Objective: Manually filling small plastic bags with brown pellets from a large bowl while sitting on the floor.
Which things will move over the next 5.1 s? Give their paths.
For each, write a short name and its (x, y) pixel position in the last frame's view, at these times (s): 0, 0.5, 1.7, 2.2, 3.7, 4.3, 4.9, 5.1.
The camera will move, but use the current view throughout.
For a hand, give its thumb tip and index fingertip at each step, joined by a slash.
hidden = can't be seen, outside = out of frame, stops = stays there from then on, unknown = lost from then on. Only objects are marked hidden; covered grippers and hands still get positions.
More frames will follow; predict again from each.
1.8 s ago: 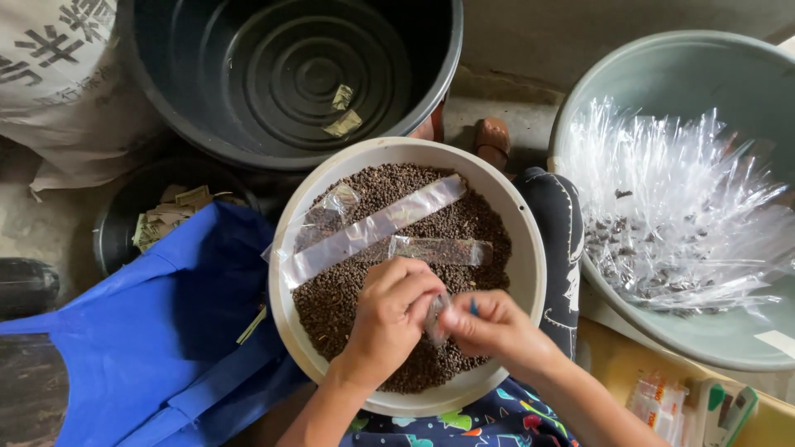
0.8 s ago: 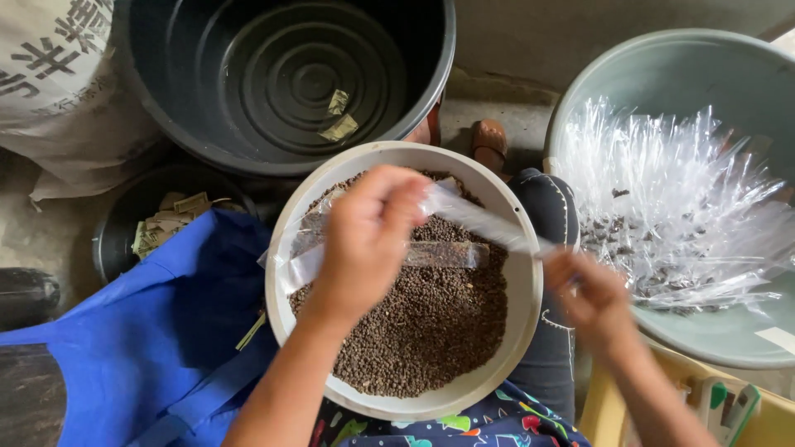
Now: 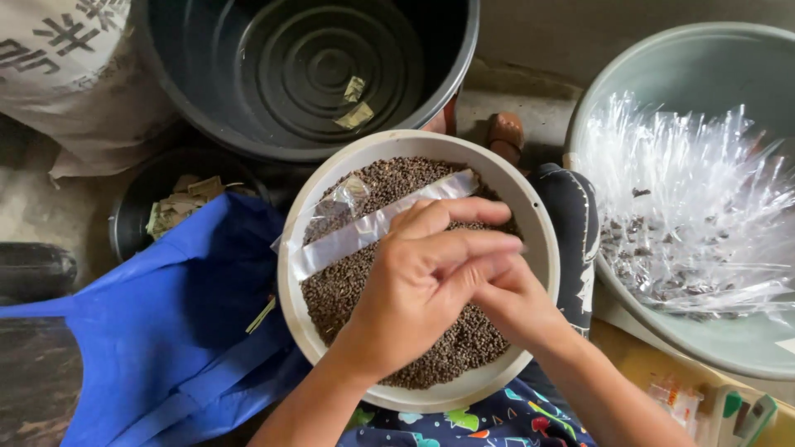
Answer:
small blue plastic spoon: hidden (467, 251) (490, 353) (484, 275) (545, 260) (429, 270) (456, 296) (467, 308)
narrow clear plastic bag: (429, 293) (412, 326) (433, 288) (450, 288) hidden hidden hidden hidden
narrow clear plastic bag: (379, 225) (379, 225) (379, 225) hidden (382, 240) (396, 329) (432, 314) (434, 292)
left hand: (507, 265)/(517, 246) (449, 335)/(408, 312) (412, 246)/(420, 235) (446, 265)/(443, 255) (470, 216)/(462, 219) (409, 357)/(322, 324) (465, 288)/(428, 242) (467, 308)/(425, 276)
right hand: (462, 282)/(447, 280) (473, 225)/(467, 246) (470, 345)/(445, 325) (459, 281)/(452, 275) (572, 227)/(550, 226) (426, 269)/(424, 278) (496, 260)/(469, 252) (431, 309)/(424, 298)

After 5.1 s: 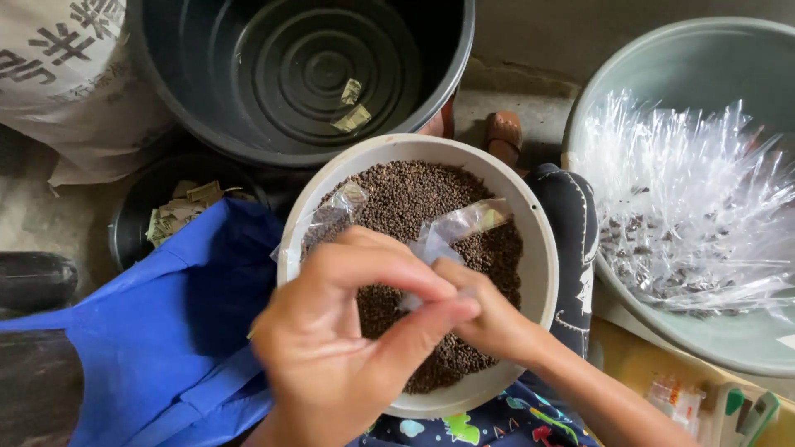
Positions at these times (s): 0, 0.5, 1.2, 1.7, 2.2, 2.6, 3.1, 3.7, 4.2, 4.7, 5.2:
small blue plastic spoon: (469, 310) (506, 347) hidden hidden (683, 252) (490, 257) (445, 262) (507, 256) (591, 247) (538, 272) (503, 289)
narrow clear plastic bag: (435, 296) (440, 302) (469, 283) (425, 251) hidden hidden hidden hidden hidden hidden hidden
narrow clear plastic bag: (460, 225) (460, 225) (460, 225) (460, 225) (422, 247) (464, 211) (375, 332) (414, 284) (493, 251) (458, 306) (460, 291)
left hand: (468, 313)/(423, 281) (401, 242)/(410, 228) (454, 303)/(446, 289) (370, 192)/(367, 192) (491, 228)/(497, 223) (503, 237)/(512, 234) (427, 346)/(384, 332) (472, 282)/(432, 245) (441, 264)/(449, 264) (445, 279)/(461, 253) (463, 299)/(469, 279)
right hand: (432, 311)/(425, 300) (469, 340)/(448, 323) (482, 281)/(474, 292) (479, 318)/(474, 321) (663, 238)/(679, 223) (458, 261)/(443, 240) (444, 249)/(443, 275) (494, 265)/(473, 250) (549, 244)/(548, 252) (479, 303)/(480, 307) (469, 295)/(464, 280)

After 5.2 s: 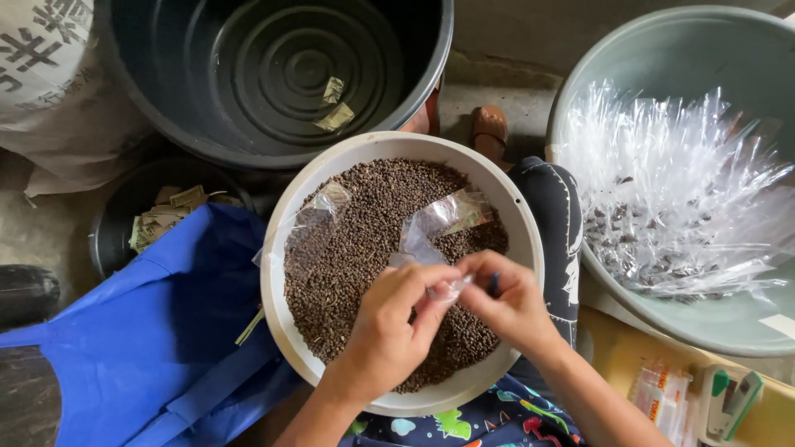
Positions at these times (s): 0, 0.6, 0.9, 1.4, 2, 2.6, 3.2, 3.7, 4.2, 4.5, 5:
small blue plastic spoon: (493, 284) (498, 329) (497, 304) (497, 263) (428, 260) (478, 276) hidden hidden (492, 262) (497, 271) (548, 259)
narrow clear plastic bag: (450, 288) (411, 252) hidden hidden hidden hidden hidden hidden hidden hidden hidden
narrow clear plastic bag: (441, 219) (441, 219) (405, 243) (491, 227) (382, 313) (426, 326) (484, 270) (443, 296) (458, 279) (442, 286) (509, 173)
left hand: (453, 296)/(458, 276) (364, 196)/(368, 201) (492, 208)/(492, 195) (499, 232)/(498, 235) (418, 414)/(374, 397) (463, 340)/(433, 296) (474, 306)/(473, 304) (419, 276)/(446, 260) (452, 304)/(447, 283) (466, 309)/(460, 269) (461, 157)/(454, 164)
right hand: (460, 291)/(454, 276) (465, 312)/(457, 307) (623, 229)/(631, 224) (497, 255)/(487, 209) (419, 277)/(403, 270) (484, 260)/(471, 276) (508, 262)/(497, 258) (468, 292)/(460, 294) (466, 276)/(460, 274) (464, 275)/(462, 238) (581, 248)/(580, 237)

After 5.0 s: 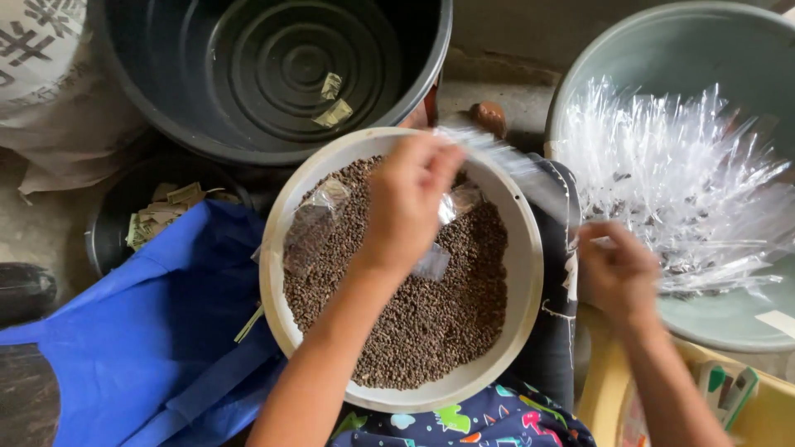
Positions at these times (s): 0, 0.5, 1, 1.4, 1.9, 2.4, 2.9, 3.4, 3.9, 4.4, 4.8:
small blue plastic spoon: (548, 254) (593, 244) (441, 253) (475, 253) (476, 253) (478, 254) (479, 254) (467, 316) (479, 345) (679, 226) (457, 274)
narrow clear plastic bag: (445, 214) (488, 211) (370, 334) (422, 346) (408, 278) (446, 236) (442, 258) (434, 335) (381, 280) hidden hidden
narrow clear plastic bag: hidden hidden hidden (392, 248) (392, 248) (392, 248) (392, 248) (392, 248) (392, 248) (421, 255) (436, 240)
left hand: (462, 151)/(455, 158) (485, 218)/(477, 220) (399, 386)/(332, 356) (442, 342)/(422, 328) (403, 278)/(372, 251) (388, 220)/(389, 217) (431, 282)/(441, 279) (421, 316)/(426, 308) (312, 233)/(313, 224) (424, 244)/(426, 241) (440, 255)/(440, 207)
right hand: (581, 244)/(580, 233) (611, 217)/(586, 223) (433, 263)/(431, 268) (481, 215)/(472, 246) (428, 300)/(425, 248) (506, 268)/(502, 267) (449, 256)/(469, 251) (440, 327)/(447, 357) (458, 346)/(448, 345) (666, 219)/(650, 214) (460, 262)/(445, 233)

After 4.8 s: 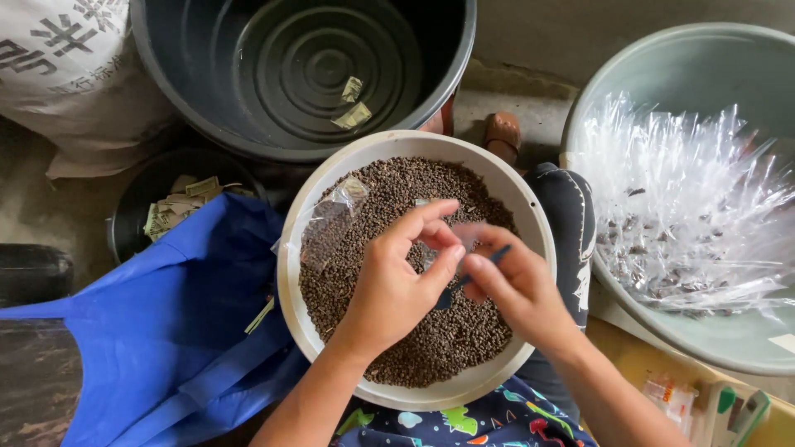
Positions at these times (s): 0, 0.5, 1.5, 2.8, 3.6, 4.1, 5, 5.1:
small blue plastic spoon: (472, 274) (404, 295) hidden hidden (573, 293) (567, 281) (552, 252) (554, 252)
narrow clear plastic bag: (457, 236) (457, 262) (416, 317) (448, 294) (430, 250) hidden hidden hidden
narrow clear plastic bag: (332, 211) (332, 211) (332, 211) (332, 211) (332, 211) (354, 208) (498, 259) (486, 252)
left hand: (458, 254)/(460, 207) (462, 299)/(459, 288) (443, 269)/(404, 239) (451, 299)/(448, 278) (332, 252)/(339, 238) (382, 238)/(387, 225) (452, 278)/(458, 276) (431, 262)/(423, 257)
right hand: (475, 262)/(461, 234) (446, 280)/(433, 268) (417, 325)/(411, 314) (456, 298)/(457, 291) (539, 284)/(532, 274) (684, 201)/(661, 201) (573, 230)/(562, 226) (574, 233)/(565, 231)

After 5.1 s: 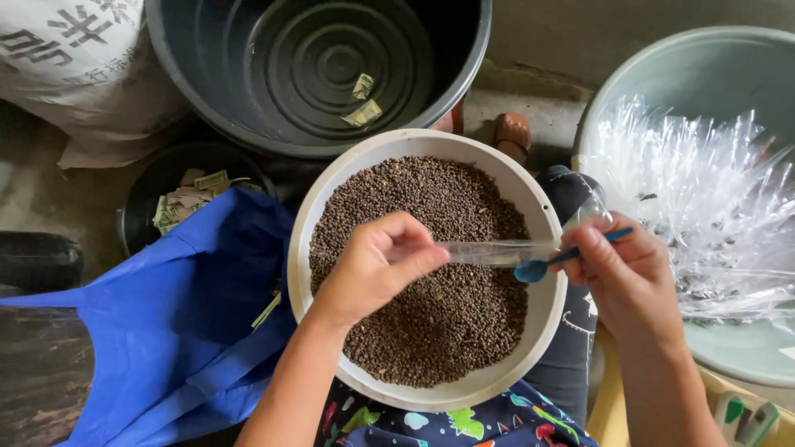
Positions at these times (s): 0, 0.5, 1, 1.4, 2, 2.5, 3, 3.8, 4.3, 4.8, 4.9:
small blue plastic spoon: (566, 255) (495, 313) (481, 285) (474, 257) (478, 253) (479, 213) (491, 233) (500, 285) (507, 320) (508, 246) (505, 260)
narrow clear plastic bag: (499, 253) (422, 245) (459, 260) (473, 242) (455, 251) (433, 261) (444, 290) (443, 255) (451, 247) (476, 263) (468, 262)
left hand: (443, 261)/(435, 257) (342, 182)/(349, 167) (450, 232)/(455, 213) (449, 229)/(442, 193) (472, 234)/(485, 226) (425, 329)/(374, 298) (470, 321)/(449, 306) (489, 270)/(464, 248) (426, 205)/(436, 191) (473, 251)/(485, 241) (461, 241)/(461, 226)
right hand: (588, 236)/(578, 233) (503, 313)/(490, 262) (491, 272)/(484, 213) (476, 243)/(473, 246) (464, 251)/(453, 239) (467, 228)/(456, 224) (499, 200)/(488, 225) (450, 283)/(437, 233) (491, 315)/(463, 294) (476, 241)/(479, 237) (475, 256)/(463, 255)

